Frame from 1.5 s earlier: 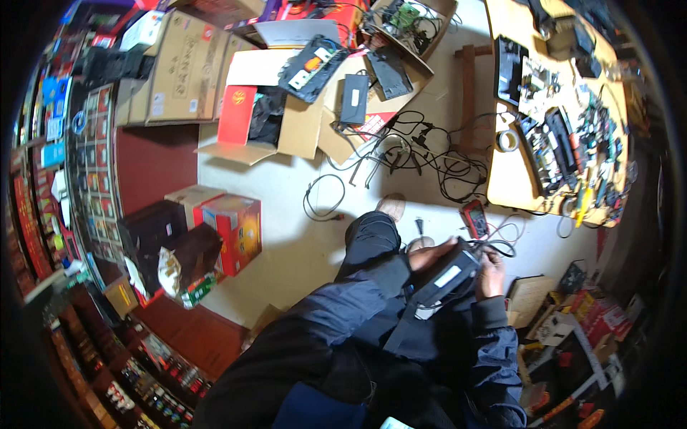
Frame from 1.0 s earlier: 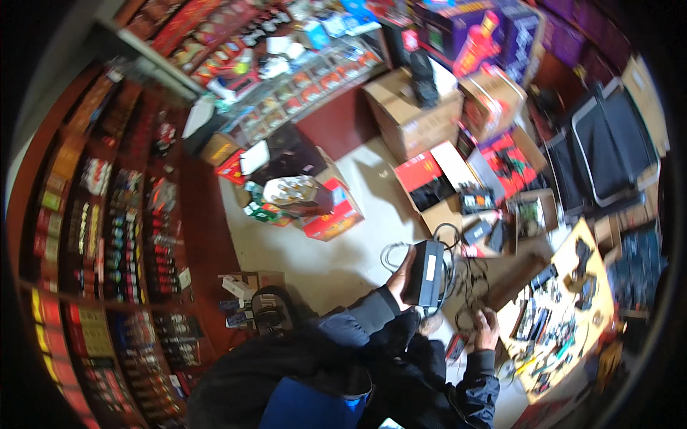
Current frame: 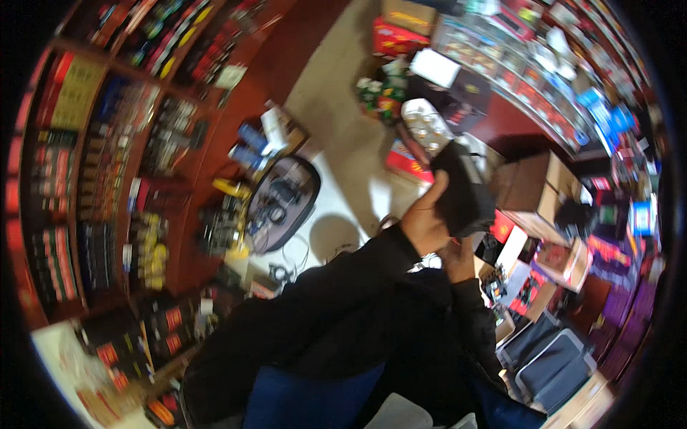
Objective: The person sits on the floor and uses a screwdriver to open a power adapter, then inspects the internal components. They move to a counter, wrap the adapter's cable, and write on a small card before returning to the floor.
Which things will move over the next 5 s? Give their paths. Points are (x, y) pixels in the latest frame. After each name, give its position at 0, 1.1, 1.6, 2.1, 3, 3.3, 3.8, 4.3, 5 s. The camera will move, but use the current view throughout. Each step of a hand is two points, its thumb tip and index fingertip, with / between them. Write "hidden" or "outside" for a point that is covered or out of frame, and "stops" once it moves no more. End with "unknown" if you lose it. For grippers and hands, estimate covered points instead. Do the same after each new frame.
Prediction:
black power adapter with cable: (463, 191) (413, 119) (334, 100) (275, 99) (293, 74) (310, 75) (343, 82) (343, 99) (312, 82)
left hand: (435, 173)/(466, 172) (402, 103)/(403, 100) (306, 89)/(332, 87) (241, 100)/(280, 84) (255, 54)/(298, 42) (280, 57)/(310, 57) (327, 66)/(341, 69) (337, 86)/(340, 98) (280, 124)/(266, 135)
right hand: (438, 248)/(453, 228) (418, 90)/(412, 95) (354, 65)/(351, 69) (313, 60)/(305, 70) (369, 88)/(369, 84) (369, 61)/(362, 74) (364, 48)/(344, 55) (345, 93)/(333, 89) (314, 71)/(314, 82)

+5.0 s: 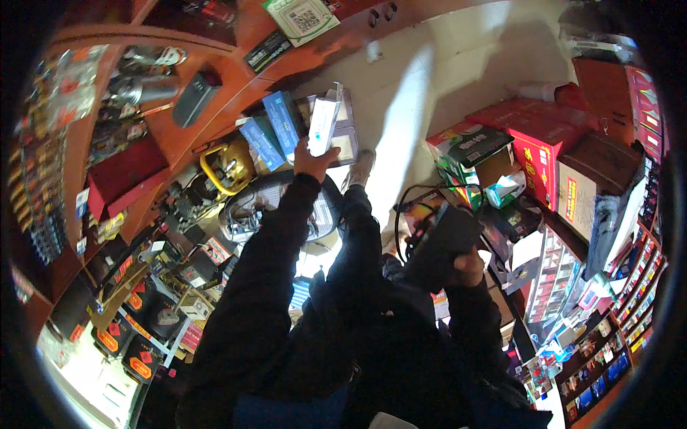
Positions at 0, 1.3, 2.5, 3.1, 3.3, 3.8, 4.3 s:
black power adapter with cable: (441, 247) (478, 410) (490, 390) (485, 388) (487, 396) (493, 405) (490, 388)
small white cardboard box: (323, 123) (499, 371) (505, 370) (501, 350) (496, 343) stops
left hand: (339, 151)/(307, 137) (484, 369)/(522, 358) (508, 370)/(514, 362) (506, 348)/(508, 343) (502, 341)/(501, 336) (501, 343)/(496, 339) (499, 343)/(496, 342)
right hand: (459, 266)/(441, 225) (472, 422)/(494, 400) (487, 395)/(496, 384) (484, 392)/(488, 383) (485, 401)/(490, 391) (490, 414)/(494, 399) (488, 396)/(489, 383)

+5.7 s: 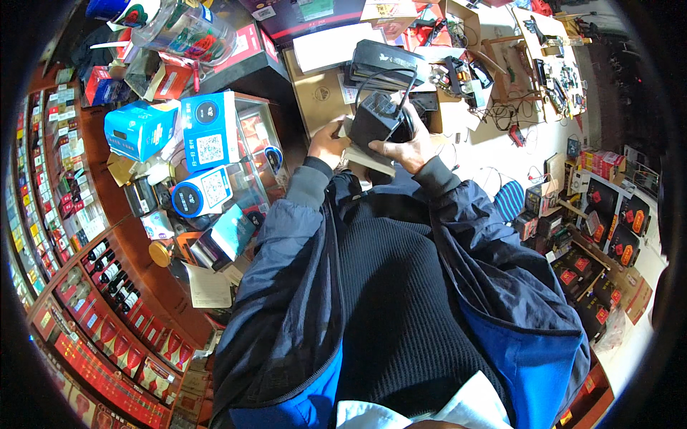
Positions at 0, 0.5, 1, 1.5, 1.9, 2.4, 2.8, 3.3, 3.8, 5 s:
black power adapter with cable: (377, 123) (361, 124) (353, 130) (353, 121) (358, 127) (361, 127) (354, 125) (352, 118) (369, 130) (360, 124)
small white cardboard box: (363, 153) (370, 161) (368, 167) (368, 161) (381, 152) (381, 153) (377, 152) (371, 149) (385, 160) (380, 155)
left hand: (349, 138)/(346, 117) (374, 149)/(363, 113) (359, 145)/(361, 121) (369, 137)/(362, 116) (377, 144)/(357, 117) (369, 143)/(360, 119) (364, 142)/(356, 115) (365, 134)/(347, 111) (389, 148)/(363, 121) (382, 146)/(360, 116)
right hand: (374, 150)/(385, 104) (373, 152)/(385, 116) (392, 126)/(394, 119) (395, 115)/(398, 105) (392, 120)/(401, 106) (393, 111)/(391, 93) (390, 89)/(391, 79) (396, 106)/(398, 102) (409, 126)/(402, 124) (410, 102)/(401, 98)

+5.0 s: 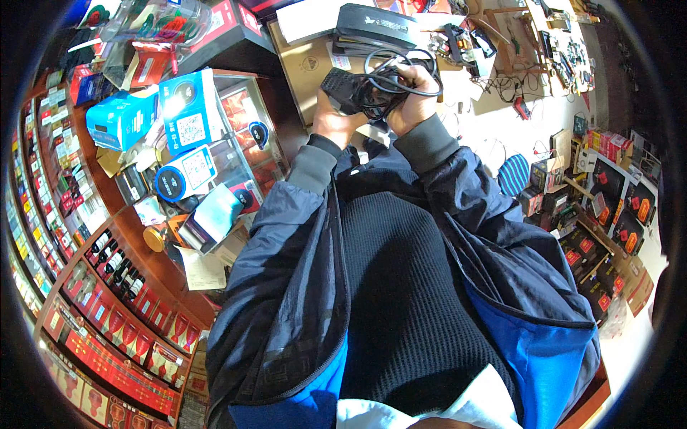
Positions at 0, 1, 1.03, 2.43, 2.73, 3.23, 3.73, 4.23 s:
black power adapter with cable: (347, 91) (367, 102) (368, 102) (379, 111) (382, 111) (386, 111) (385, 111) (380, 115)
left hand: (373, 114)/(348, 83) (372, 106)/(354, 81) (371, 106)/(354, 82) (375, 126)/(382, 91) (381, 132)/(391, 93) (376, 127)/(384, 97) (370, 119)/(374, 93) (368, 128)/(369, 103)
right hand: (401, 66)/(391, 62) (409, 107)/(411, 96) (407, 107)/(409, 97) (384, 136)/(394, 115) (388, 136)/(398, 109) (389, 128)/(393, 105) (388, 127)/(396, 106) (384, 131)/(392, 116)

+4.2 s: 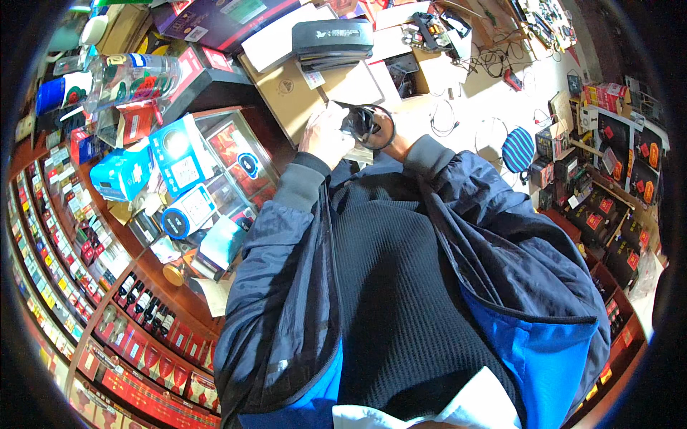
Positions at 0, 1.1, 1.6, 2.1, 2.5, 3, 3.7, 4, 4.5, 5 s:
small white cardboard box: (357, 143) (356, 135) (352, 131) (357, 140) (356, 137) (347, 127) (355, 132) (353, 130) (351, 128) (347, 126)
left hand: (349, 137)/(345, 112) (358, 136)/(342, 117) (357, 139)/(344, 127) (349, 125)/(323, 108) (345, 120)/(329, 108) (333, 110)/(331, 109) (349, 114)/(347, 103) (346, 116)/(342, 102) (333, 117)/(333, 98) (330, 116)/(327, 99)
right hand: (365, 136)/(371, 120) (389, 134)/(380, 111) (359, 120)/(356, 113) (367, 122)/(374, 118) (368, 117)/(372, 117) (348, 116)/(354, 109) (359, 134)/(367, 110) (356, 130)/(361, 106) (371, 119)/(369, 111) (373, 115)/(370, 108)

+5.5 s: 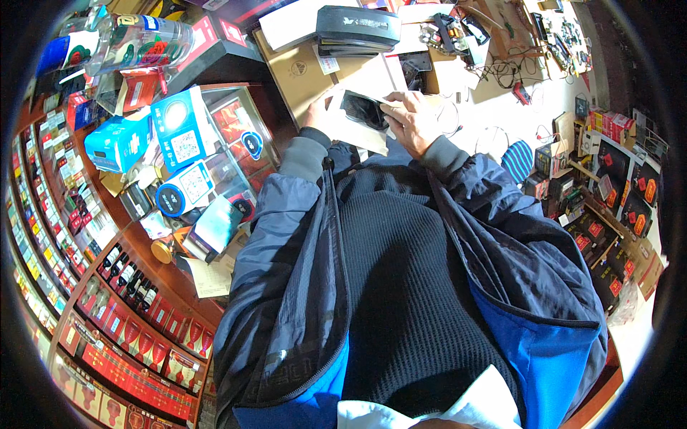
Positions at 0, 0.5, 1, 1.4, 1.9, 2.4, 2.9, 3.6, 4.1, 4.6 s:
black power adapter with cable: (364, 110) (360, 101) (357, 102) (363, 105) (362, 96) hidden hidden hidden hidden hidden
small white cardboard box: (357, 119) (358, 111) (360, 114) (359, 111) (358, 105) stops
left hand: (343, 109)/(340, 90) (341, 100)/(342, 80) (341, 103)/(340, 75) (331, 97)/(335, 82) (326, 91)/(333, 81) (334, 96)/(333, 82) (336, 93)/(334, 80) (335, 88)/(338, 82) (342, 85)/(339, 80) (319, 113)/(328, 113)
right hand: (389, 119)/(383, 106) (377, 122)/(384, 105) (383, 115)/(384, 93) (381, 116)/(380, 90) (374, 129)/(380, 102) (381, 107)/(380, 92) (378, 101)/(379, 90) (379, 96)/(379, 93) (366, 114)/(374, 87) (373, 116)/(371, 96)

